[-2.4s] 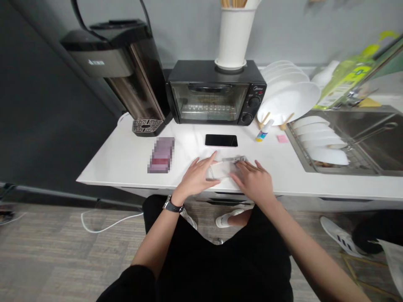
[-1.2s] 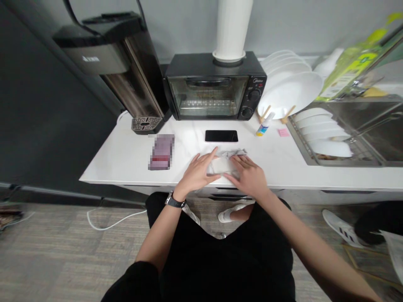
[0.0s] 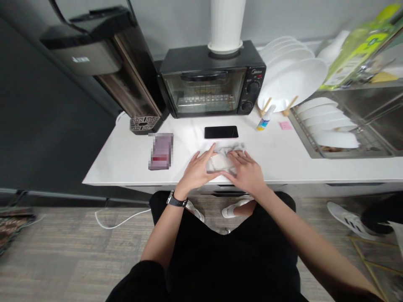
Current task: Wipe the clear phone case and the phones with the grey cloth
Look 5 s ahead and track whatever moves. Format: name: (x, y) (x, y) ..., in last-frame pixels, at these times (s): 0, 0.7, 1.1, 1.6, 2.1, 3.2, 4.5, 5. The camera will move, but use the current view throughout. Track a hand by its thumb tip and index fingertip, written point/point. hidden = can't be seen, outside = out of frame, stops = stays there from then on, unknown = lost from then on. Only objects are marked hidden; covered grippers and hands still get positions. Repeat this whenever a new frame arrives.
grey cloth: (227, 157) (219, 161) (233, 156) (238, 156) (232, 157) (235, 160) (231, 156) (234, 153)
right hand: (226, 173)/(229, 156) (218, 187)/(217, 167) (233, 171)/(235, 155) (243, 169)/(243, 156) (245, 173)/(241, 161) (241, 174)/(238, 165) (235, 168)/(236, 156) (240, 167)/(240, 155)

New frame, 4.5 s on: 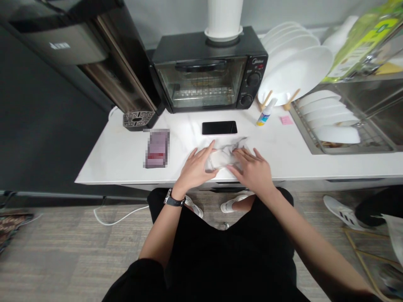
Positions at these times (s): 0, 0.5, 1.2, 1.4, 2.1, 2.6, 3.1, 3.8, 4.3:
grey cloth: (229, 154) (233, 151) (219, 152) (218, 158) (237, 156) (231, 156) (230, 157) (234, 153) (237, 155)
right hand: (234, 167)/(235, 154) (239, 166)/(239, 153) (222, 173)/(220, 159) (228, 178)/(221, 169) (243, 167)/(241, 158) (240, 171)/(237, 162) (237, 175)/(233, 167) (237, 166)/(238, 154) (240, 166)/(240, 155)

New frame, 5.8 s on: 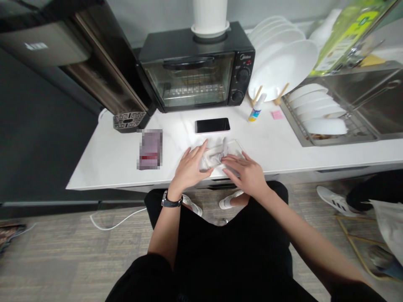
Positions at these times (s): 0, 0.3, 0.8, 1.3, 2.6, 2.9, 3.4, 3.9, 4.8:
grey cloth: (220, 152) (211, 154) (213, 154) (221, 150) (209, 156) (228, 151) (225, 152) (217, 155) (206, 157)
right hand: (230, 171)/(225, 161) (213, 172)/(213, 156) (216, 169)/(215, 155) (224, 164)/(225, 150) (211, 174)/(205, 164) (235, 160)/(230, 150) (233, 164)/(227, 155) (224, 172)/(220, 161) (208, 179)/(205, 162)

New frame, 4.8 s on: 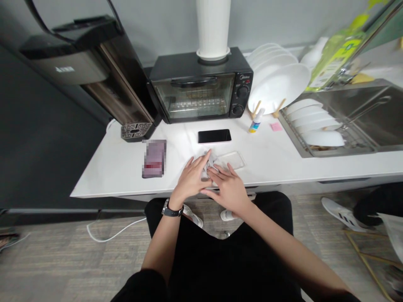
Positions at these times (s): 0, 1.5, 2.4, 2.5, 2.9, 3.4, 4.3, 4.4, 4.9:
grey cloth: (210, 167) (214, 163) (226, 161) (216, 164) (227, 160) (215, 162) (223, 160) (213, 164) (214, 163)
right hand: (211, 188)/(209, 171) (215, 183)/(214, 167) (230, 174)/(230, 161) (218, 181)/(217, 166) (233, 174)/(234, 160) (219, 184)/(218, 167) (228, 172)/(229, 159) (215, 183)/(215, 166) (216, 183)/(219, 164)

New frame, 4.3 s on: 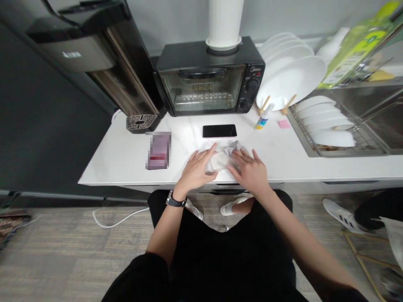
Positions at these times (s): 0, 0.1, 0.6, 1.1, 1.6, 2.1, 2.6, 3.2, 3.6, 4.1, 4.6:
grey cloth: (228, 155) (217, 159) (219, 158) (223, 157) (214, 163) (224, 157) (219, 159) (220, 160) (214, 164) (240, 159) (229, 158)
right hand: (232, 168)/(233, 155) (219, 178)/(220, 162) (220, 178)/(223, 159) (222, 176)/(225, 158) (221, 183)/(220, 164) (231, 171)/(229, 161) (226, 170)/(223, 161) (226, 170)/(222, 161) (225, 181)/(218, 171) (245, 171)/(239, 161) (239, 166)/(234, 157)

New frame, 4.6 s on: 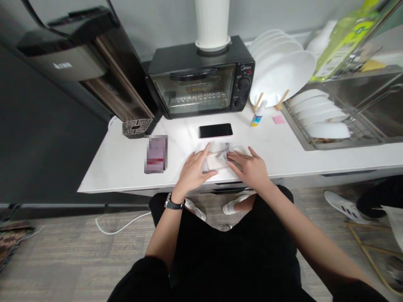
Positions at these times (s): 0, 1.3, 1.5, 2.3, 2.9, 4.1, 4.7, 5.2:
grey cloth: (225, 156) (272, 147) (259, 149) (220, 155) (202, 168) (203, 169) (208, 169) (232, 153)
left hand: (218, 172)/(211, 145) (211, 164)/(212, 154) (213, 165)/(218, 161) (208, 167)/(213, 163) (207, 170)/(209, 169) (209, 170)/(207, 167) (210, 170)/(209, 169) (212, 167)/(219, 161)
right hand: (235, 163)/(230, 155) (290, 147)/(279, 145) unknown

